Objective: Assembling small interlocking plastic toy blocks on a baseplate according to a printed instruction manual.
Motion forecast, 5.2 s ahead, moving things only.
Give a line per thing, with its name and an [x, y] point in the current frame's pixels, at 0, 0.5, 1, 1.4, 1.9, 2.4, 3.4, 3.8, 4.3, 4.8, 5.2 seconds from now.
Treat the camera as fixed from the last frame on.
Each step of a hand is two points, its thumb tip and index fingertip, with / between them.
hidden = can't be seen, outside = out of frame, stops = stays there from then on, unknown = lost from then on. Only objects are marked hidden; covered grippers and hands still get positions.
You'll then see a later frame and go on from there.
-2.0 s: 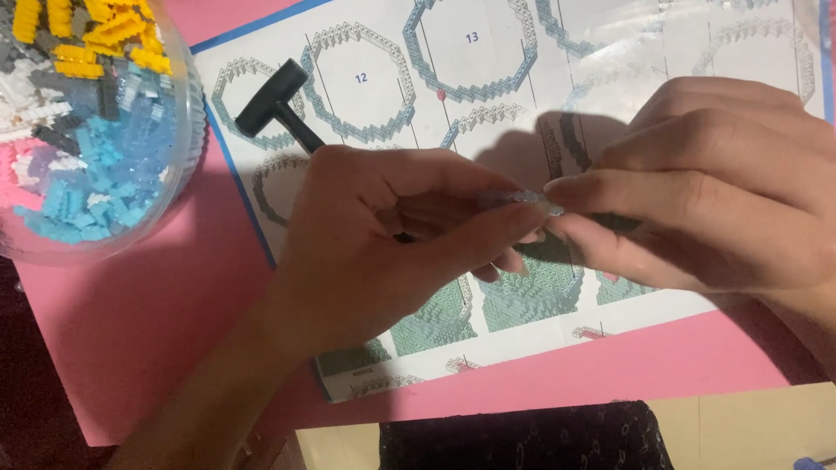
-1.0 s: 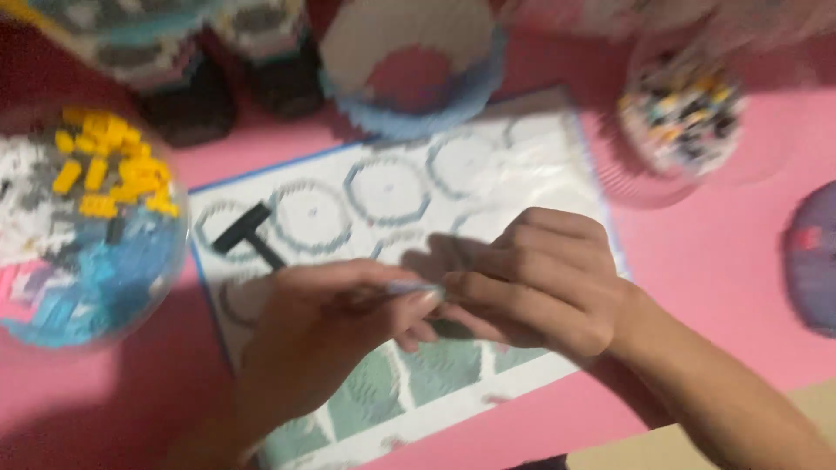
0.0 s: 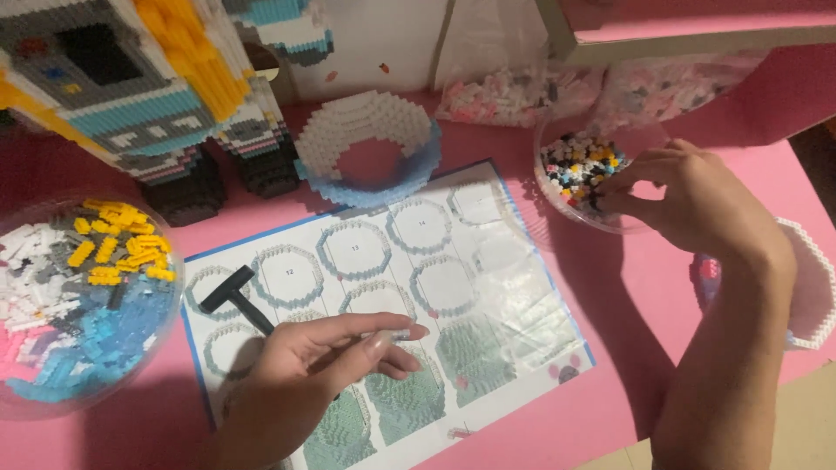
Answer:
translucent blue block assembly: [389, 336] [377, 326] [377, 327] [386, 339] [346, 299] [335, 288] [369, 334] [358, 323] [352, 318] [350, 306] [374, 315]
tiny translucent blue block: hidden hidden hidden [479, 285] hidden hidden hidden hidden hidden hidden [405, 299]
left hand: [383, 339]/[414, 331] [379, 323]/[408, 331] [381, 330]/[406, 314] [395, 334]/[388, 310] [357, 305]/[354, 288] [344, 293]/[341, 279] [382, 357]/[379, 320] [374, 346]/[369, 307] [358, 330]/[364, 331] [355, 306]/[353, 279] [372, 321]/[384, 304]
right hand: [609, 202]/[608, 197] [595, 210]/[593, 208] [605, 192]/[605, 196] [498, 282]/[493, 278] [426, 291]/[440, 287] [422, 293]/[430, 281] [425, 293]/[423, 287] [420, 308]/[419, 291] [428, 309]/[427, 290] [429, 306]/[430, 291] [412, 307]/[407, 296]

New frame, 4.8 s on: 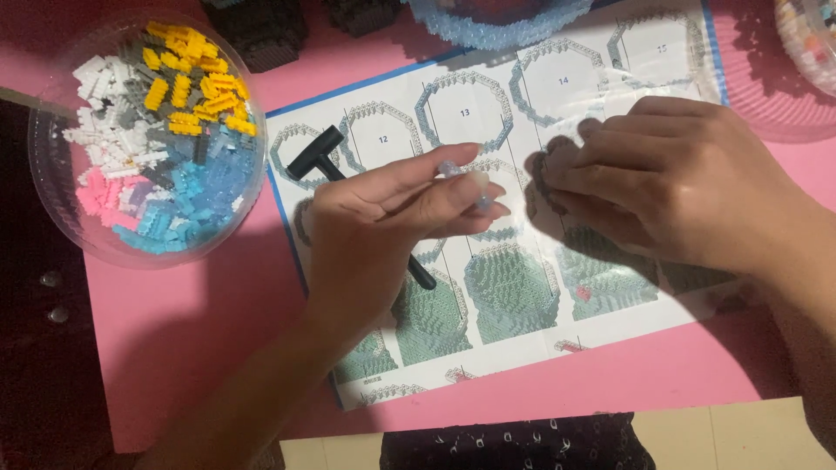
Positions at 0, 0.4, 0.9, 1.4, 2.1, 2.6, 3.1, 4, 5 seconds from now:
translucent blue block assembly: [466, 185] [496, 201] [510, 223] [511, 229] [511, 232] [511, 232] [513, 228] [527, 232] [524, 238]
tiny translucent blue block: hidden [534, 184] [516, 202] [519, 204] [517, 213] [517, 215] [512, 212] hidden hidden
left hand: [477, 186]/[469, 151] [497, 209]/[505, 188] [511, 237]/[517, 182] [512, 244]/[521, 220] [513, 243]/[518, 228] [513, 244]/[518, 234] [512, 242]/[519, 236] [519, 238]/[520, 228] [516, 244]/[521, 224]
right hand: [557, 197]/[563, 178] [543, 197]/[537, 182] [534, 200]/[518, 196] [535, 202]/[522, 198] [533, 211]/[520, 209] [528, 214]/[520, 211] [528, 211]/[525, 206] [533, 242]/[538, 213] [524, 246]/[526, 230]

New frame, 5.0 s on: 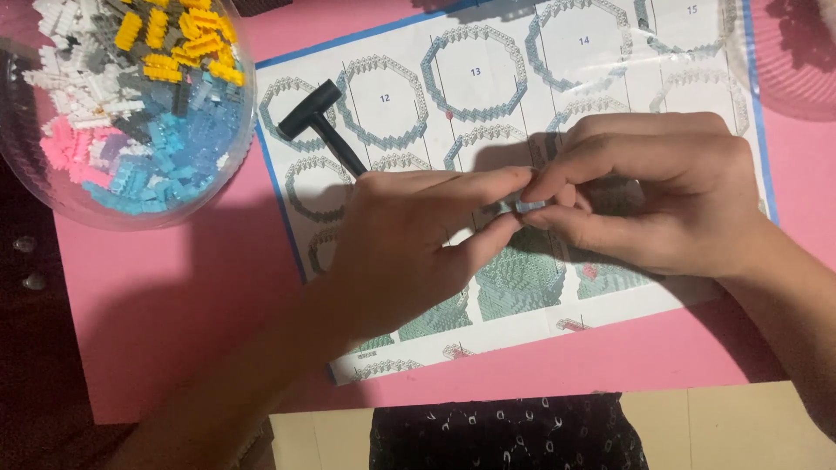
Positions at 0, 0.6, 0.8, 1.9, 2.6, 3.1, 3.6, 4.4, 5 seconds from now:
translucent blue block assembly: [528, 206] [504, 169] [498, 163] hidden hidden [479, 139] [481, 137] [485, 133] [463, 118]
long translucent blue block: hidden hidden hidden hidden [210, 32] [502, 139] [534, 162] [522, 143] [511, 134]
left hand: [519, 213]/[525, 191] [510, 187]/[510, 152] [509, 182]/[506, 151] [448, 130]/[461, 155] [463, 119]/[477, 127] [475, 144]/[492, 109] [484, 142]/[524, 141] [485, 134]/[494, 113] [466, 120]/[473, 93]
right hand: [528, 214]/[531, 196] [515, 201]/[554, 165] [516, 196]/[539, 172] [187, 96]/[192, 73] [229, 35]/[234, 43] [497, 146]/[525, 123] [489, 158]/[510, 143] [501, 160]/[506, 130] [527, 145]/[523, 114]

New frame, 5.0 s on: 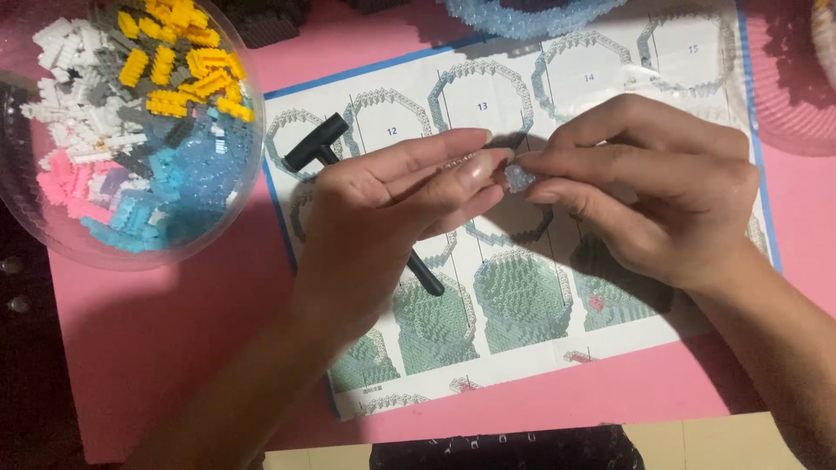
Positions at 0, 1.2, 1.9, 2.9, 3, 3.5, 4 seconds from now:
translucent blue block assembly: [473, 162] [496, 173] [500, 179] [505, 180] [506, 181] [508, 184] [505, 188]
left hand: [478, 168]/[481, 134] [474, 184]/[496, 130] [479, 187]/[496, 135] [478, 184]/[504, 144] [481, 188]/[504, 143] stops

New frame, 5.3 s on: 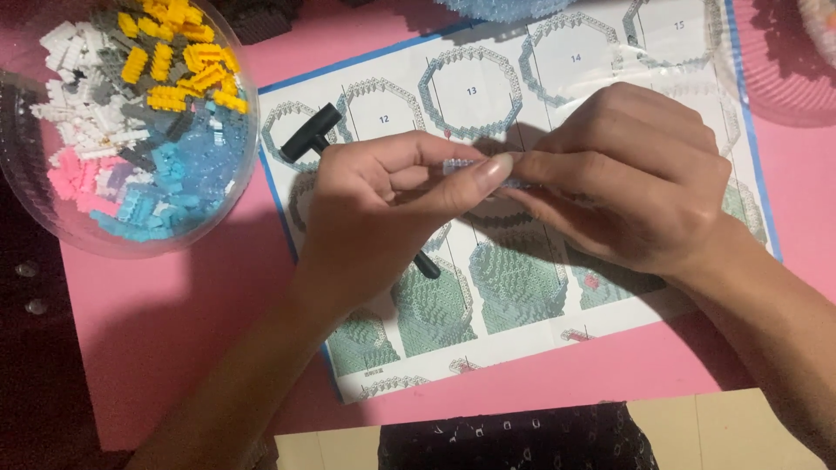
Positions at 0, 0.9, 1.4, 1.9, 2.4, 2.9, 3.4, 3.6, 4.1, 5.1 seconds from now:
translucent blue block assembly: [478, 171] [477, 159] [470, 161] [441, 158] [453, 137] hidden hidden hidden hidden [460, 155]
long translucent blue block: [515, 184] [519, 172] [513, 175] hidden hidden hidden hidden hidden hidden [506, 168]
short translucent blue block: hidden hidden hidden hidden hidden hidden hidden hidden [42, 144] [537, 154]
left hand: [495, 176]/[495, 168] [503, 180]/[499, 169] [502, 183]/[501, 175] [480, 170]/[477, 172] [489, 174]/[475, 164] [442, 176]/[441, 194] [454, 144]/[449, 164] [461, 146]/[444, 165] [437, 133]/[446, 121] [494, 172]/[491, 150]
right hand: [497, 183]/[526, 162] [508, 178]/[511, 142] [509, 187]/[505, 154] [513, 157]/[509, 140] [525, 124]/[526, 139] [158, 199]/[178, 201] [217, 179]/[186, 183] [195, 183]/[218, 183] [66, 169]/[92, 159] [557, 159]/[554, 148]

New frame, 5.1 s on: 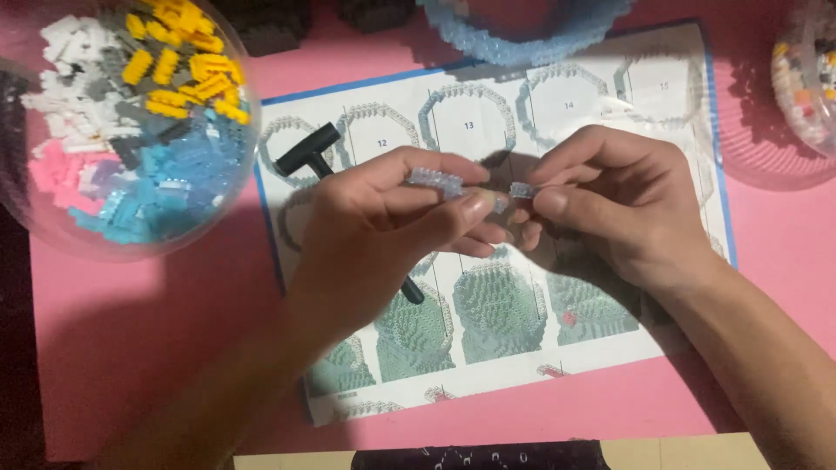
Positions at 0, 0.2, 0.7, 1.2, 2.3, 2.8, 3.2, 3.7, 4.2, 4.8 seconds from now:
translucent blue block assembly: [451, 185] [445, 179] [448, 173] [461, 190] stops
long translucent blue block: [494, 202] [485, 190] [483, 182] [493, 204] stops
short translucent blue block: [524, 191] [527, 185] [528, 177] [515, 196] [503, 200] stops
left hand: [482, 206]/[480, 182] [479, 194]/[490, 186] [464, 180]/[483, 168] [478, 201]/[493, 202] [493, 205]/[482, 157] [490, 204]/[485, 180] [490, 205]/[497, 207] [492, 210]/[486, 185] stops
right hand: [543, 198]/[541, 186] [545, 196]/[541, 188] [547, 190]/[535, 171] [534, 200]/[527, 185] [528, 207]/[521, 200] [530, 202]/[525, 190] stops

